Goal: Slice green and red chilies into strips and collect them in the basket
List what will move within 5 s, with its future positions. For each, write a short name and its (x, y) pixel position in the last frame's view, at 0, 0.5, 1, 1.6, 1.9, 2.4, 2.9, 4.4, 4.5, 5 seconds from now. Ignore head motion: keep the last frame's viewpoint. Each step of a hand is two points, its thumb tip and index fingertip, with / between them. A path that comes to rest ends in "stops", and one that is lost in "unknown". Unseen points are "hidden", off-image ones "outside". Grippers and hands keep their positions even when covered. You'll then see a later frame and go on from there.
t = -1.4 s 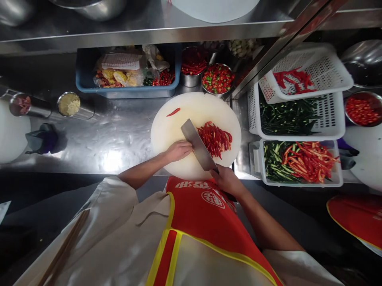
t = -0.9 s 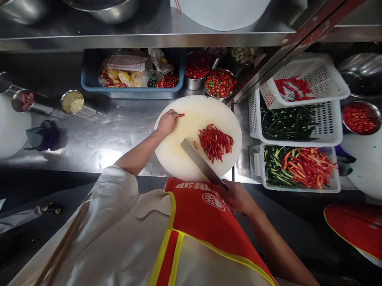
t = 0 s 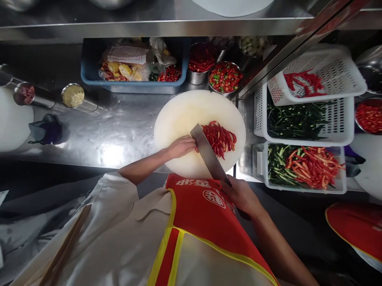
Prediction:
steel cleaver with black handle: (209, 155) (212, 157) (223, 141) (243, 156) (251, 161) (235, 164) (244, 160) (381, 228) outside outside
pile of sliced red chili strips: (219, 138) (219, 138) (219, 138) (236, 153) (251, 156) (273, 161) (331, 165) outside outside hidden
left hand: (196, 149)/(198, 150) (196, 148)/(199, 150) (197, 147)/(198, 149) (218, 135)/(216, 127) (227, 143)/(217, 129) (225, 132)/(218, 123) (246, 123)/(240, 112) (336, 166)/(333, 157) (335, 166)/(333, 158) (325, 180)/(329, 166)
right hand: (222, 181)/(224, 188) (223, 182)/(223, 188) (227, 171)/(226, 170) (241, 185)/(239, 172) (253, 185)/(254, 186) (236, 178)/(236, 175) (243, 178)/(245, 176) outside/(379, 252) outside outside

